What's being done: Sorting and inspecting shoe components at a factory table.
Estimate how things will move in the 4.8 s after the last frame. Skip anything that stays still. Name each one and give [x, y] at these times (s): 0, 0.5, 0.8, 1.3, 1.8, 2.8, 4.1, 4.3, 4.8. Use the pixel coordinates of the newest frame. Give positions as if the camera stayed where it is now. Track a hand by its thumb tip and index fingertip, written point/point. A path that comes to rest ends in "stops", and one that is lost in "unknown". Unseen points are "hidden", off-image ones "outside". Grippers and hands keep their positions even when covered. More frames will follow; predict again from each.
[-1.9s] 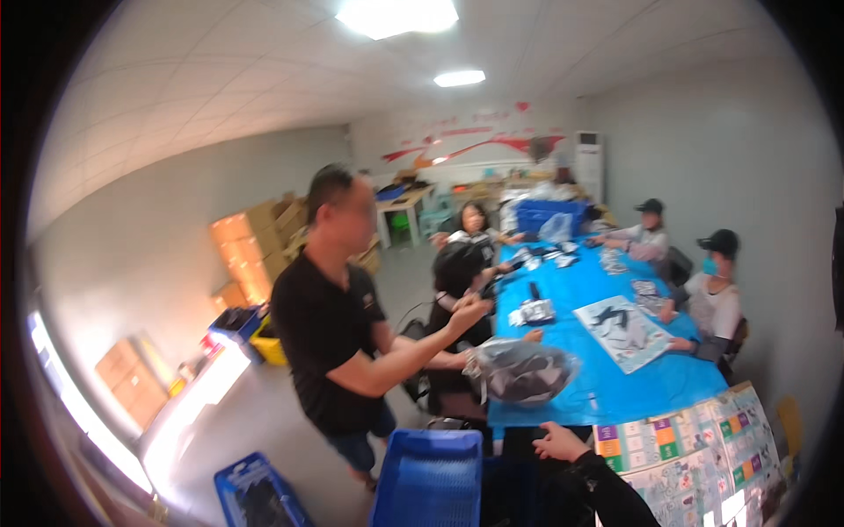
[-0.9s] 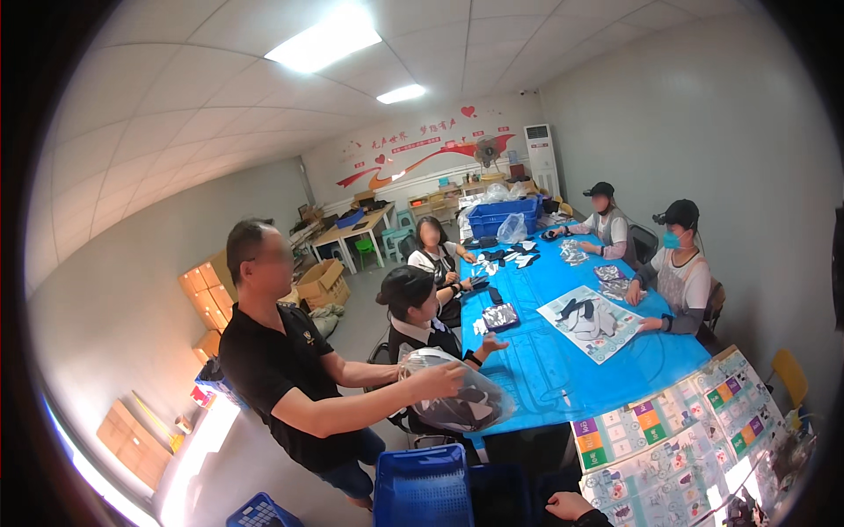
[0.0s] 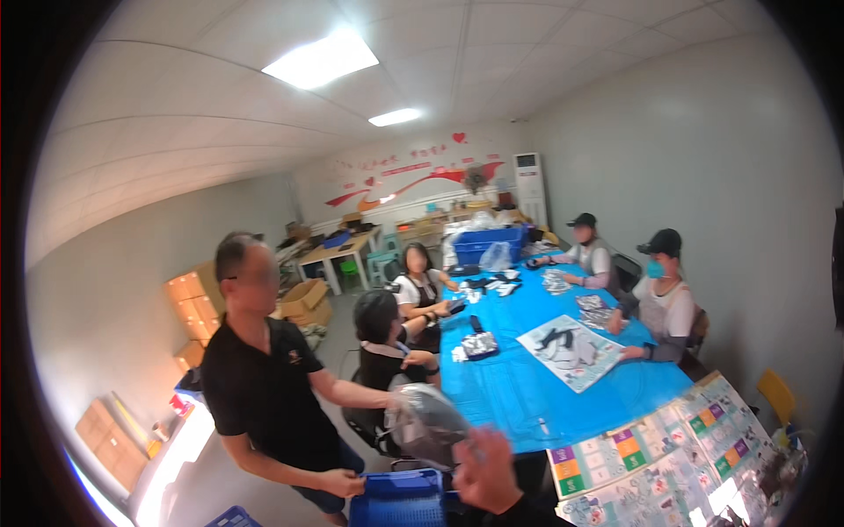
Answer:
left hand: outside outside outside outside/[381, 509] outside outside outside stops
right hand: [473, 467]/[486, 431] [549, 445]/[554, 400] outside/[466, 501] [480, 509]/[489, 481] outside/[527, 517] outside/[522, 519] outside/[521, 526] stops

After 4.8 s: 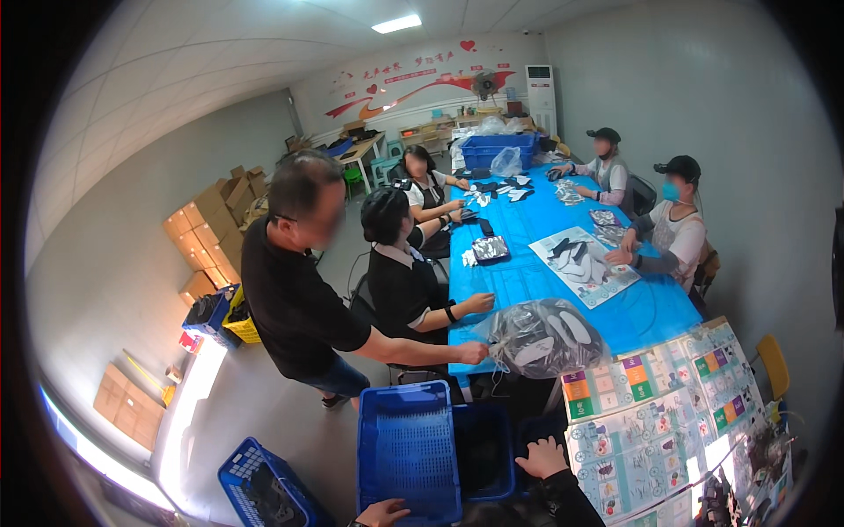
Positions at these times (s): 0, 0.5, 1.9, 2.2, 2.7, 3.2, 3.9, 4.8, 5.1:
right hand: [518, 461]/[531, 448] [516, 461]/[530, 448] [515, 462]/[528, 450] [514, 463]/[527, 450] [516, 466]/[530, 453] [518, 467]/[532, 456] [500, 466]/[506, 439] [474, 446]/[483, 424] [493, 459]/[500, 434]

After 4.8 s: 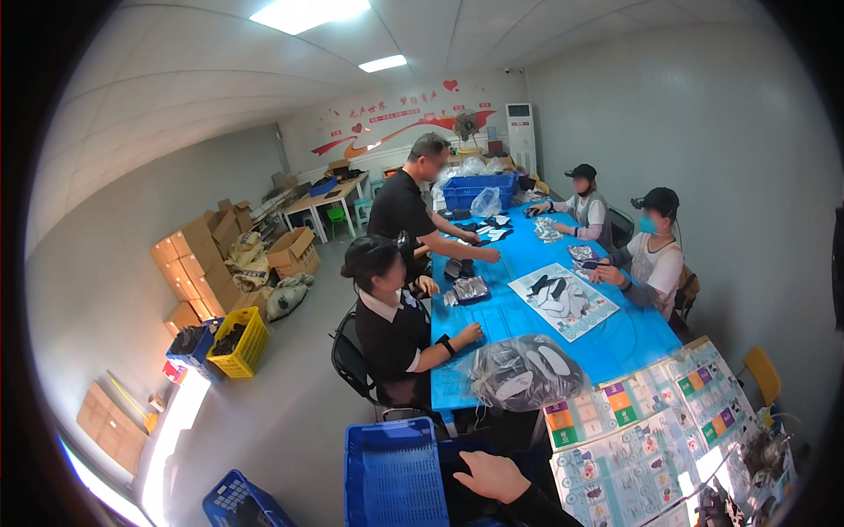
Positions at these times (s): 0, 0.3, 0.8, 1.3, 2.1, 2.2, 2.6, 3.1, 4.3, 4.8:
right hand: [458, 475]/[466, 455] [478, 487]/[483, 464] [476, 473]/[483, 445] [477, 487]/[486, 467] [487, 489]/[495, 473] stops

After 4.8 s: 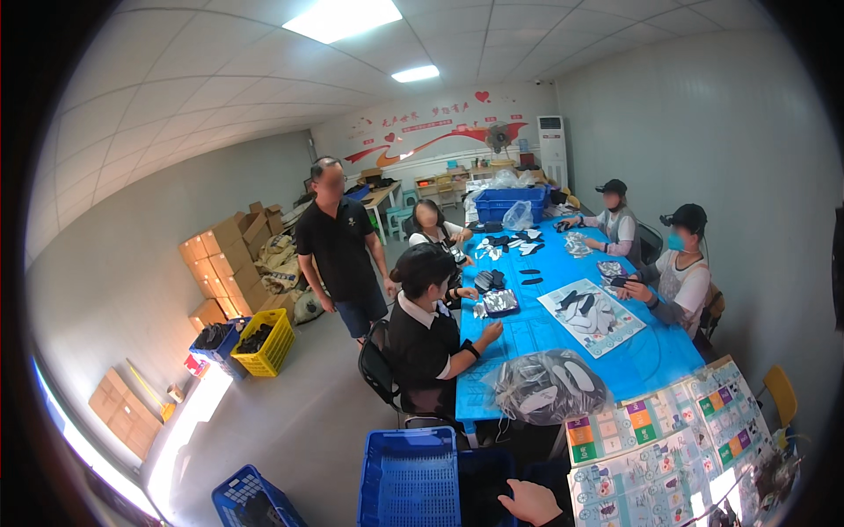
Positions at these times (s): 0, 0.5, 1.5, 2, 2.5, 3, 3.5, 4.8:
left hand: outside [283, 515]/[273, 519] outside outside outside outside outside outside
right hand: [503, 499]/[512, 484] [502, 502]/[506, 481] [384, 516]/[383, 509] [463, 521]/[464, 517] [469, 518]/[472, 516] [474, 516]/[476, 515] [474, 512]/[477, 509] [481, 446]/[487, 426]

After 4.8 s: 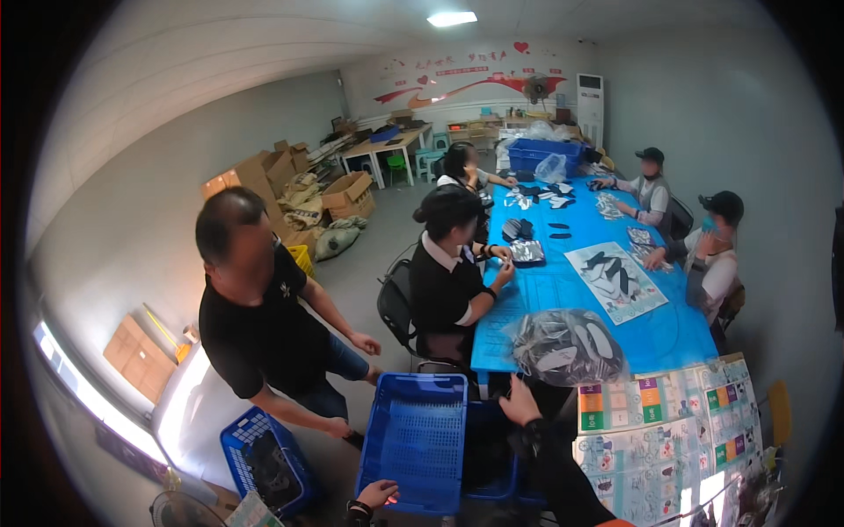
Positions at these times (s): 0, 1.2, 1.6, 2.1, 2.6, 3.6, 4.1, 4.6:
empty blue plastic basket: [414, 441] [427, 434] [466, 435] [447, 443] stops
left hand: [400, 482]/[401, 481] [454, 496]/[452, 499] [484, 489]/[475, 513] [419, 520]/[410, 526] [344, 522]/[346, 525] [373, 522]/[375, 525] stops
right hand: [507, 401]/[516, 381] [497, 474]/[480, 462] [515, 496]/[495, 482] outside outside outside stops

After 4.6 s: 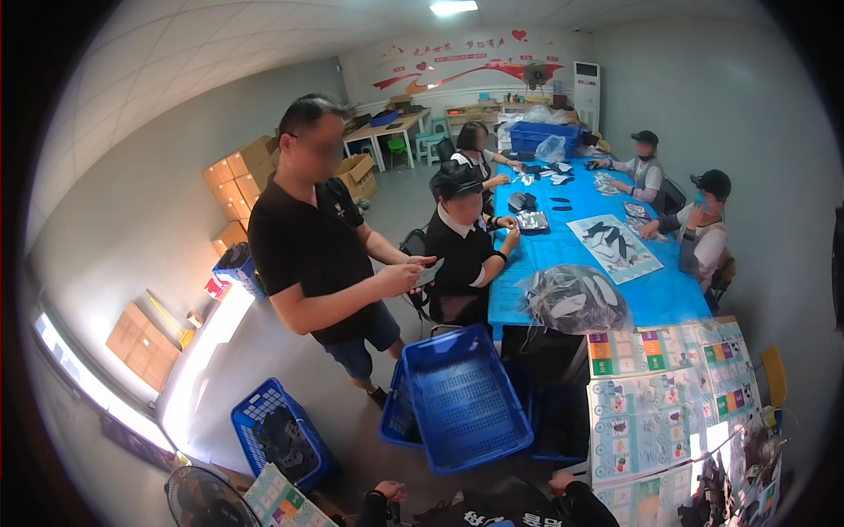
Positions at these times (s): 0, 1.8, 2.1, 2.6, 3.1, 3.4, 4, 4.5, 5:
left hand: [404, 484]/[405, 489] [399, 492]/[399, 493] [399, 500]/[398, 497] [396, 503]/[396, 506] [393, 497]/[393, 499] [392, 509]/[393, 492] [392, 485]/[390, 488] [390, 495]/[393, 502] [381, 473]/[379, 476]
right hand: [549, 485]/[552, 494] [461, 420]/[465, 396] [442, 410]/[445, 385] [438, 409]/[439, 382] [534, 431]/[534, 438] [541, 460]/[545, 470] [540, 462]/[543, 473] [536, 465]/[539, 474] [527, 457]/[529, 463]

